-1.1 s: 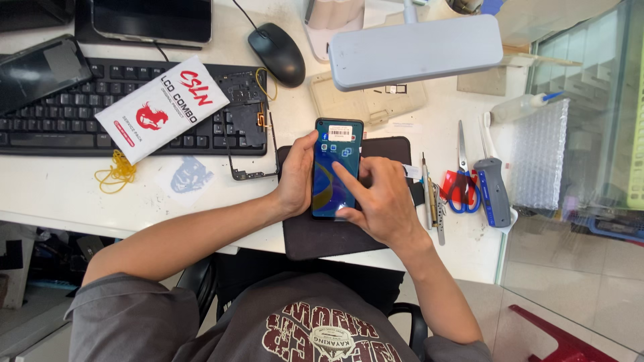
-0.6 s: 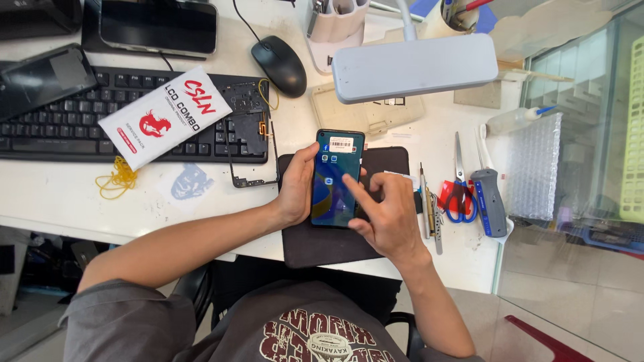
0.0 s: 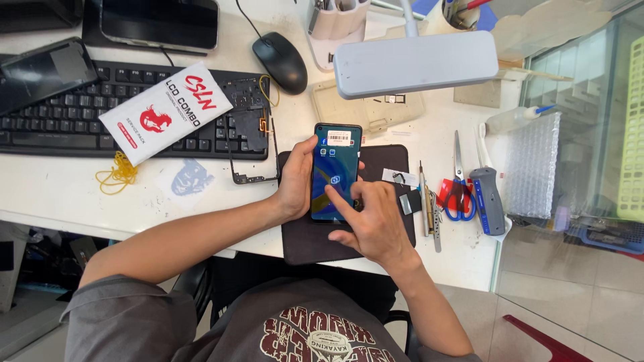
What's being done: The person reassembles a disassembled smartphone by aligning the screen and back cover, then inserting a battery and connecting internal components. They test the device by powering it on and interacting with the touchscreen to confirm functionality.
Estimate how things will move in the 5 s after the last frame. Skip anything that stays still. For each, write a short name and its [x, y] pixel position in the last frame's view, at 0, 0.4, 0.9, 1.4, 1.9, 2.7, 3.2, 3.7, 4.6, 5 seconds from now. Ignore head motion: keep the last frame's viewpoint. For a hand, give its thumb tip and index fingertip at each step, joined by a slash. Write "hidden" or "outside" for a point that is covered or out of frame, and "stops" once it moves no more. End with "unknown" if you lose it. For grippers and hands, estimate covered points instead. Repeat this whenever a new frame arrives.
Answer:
smartphone with white barcode sticker on screen: [335, 173] [334, 170] [334, 167] [337, 174] [341, 176] [337, 177] [337, 177] [336, 178] [345, 187] [348, 191]
left hand: [312, 136]/[354, 143] [309, 133]/[352, 139] [308, 131]/[352, 140] [315, 136]/[357, 143] [319, 141]/[345, 147] [317, 139]/[353, 149] [317, 139]/[357, 151] [316, 138]/[356, 149] [321, 153]/[360, 150] [317, 157]/[358, 163]
right hand: [329, 234]/[333, 186] [343, 234]/[347, 187] [316, 266]/[316, 213] [353, 235]/[353, 188] [325, 196]/[335, 141] [350, 210]/[350, 160] [361, 201]/[361, 150] [365, 203]/[373, 147] [381, 204]/[354, 187] [390, 205]/[359, 190]

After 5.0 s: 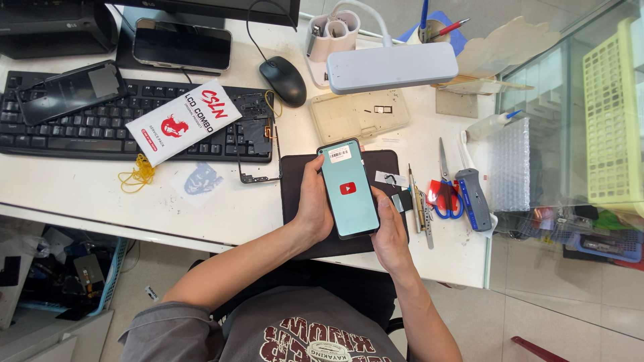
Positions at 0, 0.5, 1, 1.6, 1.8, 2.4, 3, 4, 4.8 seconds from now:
smartphone with white barcode sticker on screen: [348, 188] [349, 190] [347, 186] [349, 183] [348, 187] [344, 185] [341, 184] [336, 190] [335, 190]
left hand: [319, 157]/[356, 162] [320, 162]/[355, 161] [318, 159]/[349, 157] [326, 169]/[346, 168] [323, 177]/[342, 176] [324, 179]/[334, 181] [323, 183]/[338, 178] [310, 205]/[323, 192] [285, 232]/[301, 219]

